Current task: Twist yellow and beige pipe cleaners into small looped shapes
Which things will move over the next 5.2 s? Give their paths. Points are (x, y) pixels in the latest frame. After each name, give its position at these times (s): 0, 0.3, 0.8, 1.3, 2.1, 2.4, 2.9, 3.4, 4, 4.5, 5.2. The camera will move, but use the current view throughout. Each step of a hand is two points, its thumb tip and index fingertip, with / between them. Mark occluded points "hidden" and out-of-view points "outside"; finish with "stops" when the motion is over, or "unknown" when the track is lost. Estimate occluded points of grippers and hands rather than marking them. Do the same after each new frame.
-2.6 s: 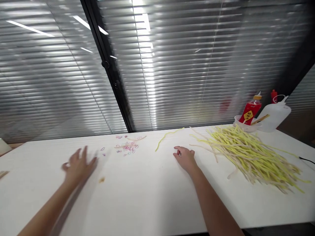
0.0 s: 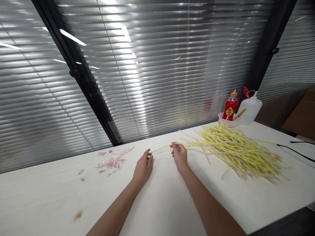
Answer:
yellow pipe cleaner: (170, 146) (171, 146) (173, 146) (175, 147) (171, 147) (171, 146) (171, 146) (162, 148) (157, 151) (157, 151) (153, 151)
left hand: (152, 157)/(151, 150) (152, 157)/(154, 158) (156, 161)/(157, 161) (155, 158)/(155, 158) (147, 152)/(146, 152) (148, 152)/(146, 152) (147, 153)/(145, 152) (146, 153)/(144, 152) (146, 154)/(144, 152) (145, 151)/(144, 153) (143, 151)/(142, 152)
right hand: (173, 142)/(172, 144) (173, 142)/(172, 145) (175, 144)/(174, 144) (176, 146)/(174, 140) (170, 146)/(174, 138) (172, 145)/(175, 137) (172, 146)/(173, 140) (170, 148)/(165, 144) (170, 149)/(164, 147) (169, 149)/(164, 146) (161, 157)/(161, 148)

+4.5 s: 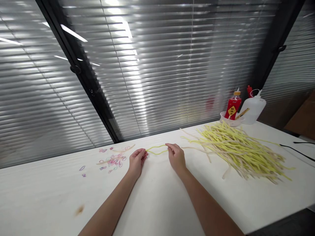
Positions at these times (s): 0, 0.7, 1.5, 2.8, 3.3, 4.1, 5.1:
left hand: (146, 149)/(145, 150) (144, 148)/(143, 150) (143, 148)/(142, 150) (143, 148)/(141, 150) (143, 148)/(141, 150) (152, 151)/(150, 153) (154, 152)/(153, 154)
right hand: (170, 147)/(165, 144) (162, 155)/(161, 146) (163, 154)/(162, 154) (164, 154)/(164, 156) (165, 153)/(164, 156) (163, 148)/(163, 146) (165, 146)/(164, 148)

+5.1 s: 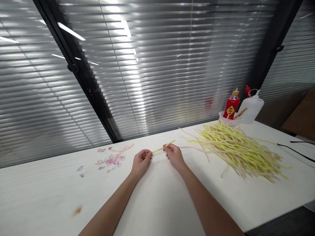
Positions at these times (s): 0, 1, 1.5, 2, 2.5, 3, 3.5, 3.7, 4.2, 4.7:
yellow pipe cleaner: (162, 148) (164, 148) (162, 147) (162, 147) (161, 146) (161, 147) (161, 149) (161, 150) (160, 150) (157, 153)
right hand: (164, 146)/(163, 148) (165, 145)/(164, 146) (163, 145)/(165, 147) (163, 146)/(163, 147) (163, 146)/(162, 144) (164, 146)/(163, 147) (163, 147)/(162, 150) (163, 147)/(162, 150) (162, 149)/(164, 151) (161, 153)/(163, 154)

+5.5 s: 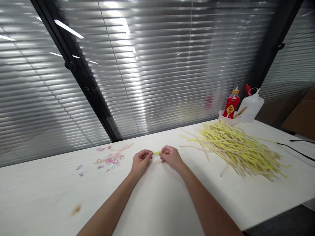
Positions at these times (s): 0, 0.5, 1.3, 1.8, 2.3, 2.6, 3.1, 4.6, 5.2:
right hand: (160, 154)/(162, 154) (159, 152)/(158, 148) (160, 154)/(159, 152) (160, 154)/(158, 155) (161, 153)/(158, 154) (161, 155)/(158, 157) (162, 152)/(159, 152) (173, 148)/(181, 138) (178, 141)/(187, 137)

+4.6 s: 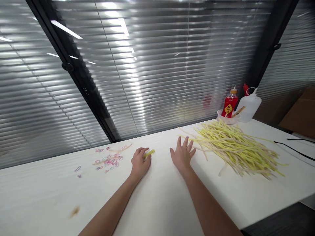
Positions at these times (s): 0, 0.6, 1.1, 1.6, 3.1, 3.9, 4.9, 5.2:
right hand: (172, 148)/(180, 138) (177, 141)/(186, 137) (187, 139)/(197, 135) (200, 137)/(203, 134) (196, 135)/(201, 125) (198, 136)/(211, 129) (203, 146)/(220, 139) (215, 144)/(217, 141)

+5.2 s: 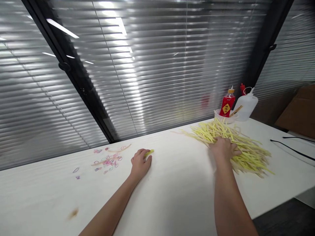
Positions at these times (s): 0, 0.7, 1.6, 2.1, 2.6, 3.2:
beige pipe cleaner: hidden (193, 146) (193, 146) (191, 141) (222, 142) hidden
right hand: (214, 143)/(215, 140) (218, 142)/(226, 138) (207, 138)/(213, 133) (194, 141)/(192, 142) (222, 141)/(223, 141) (213, 139)/(214, 133)

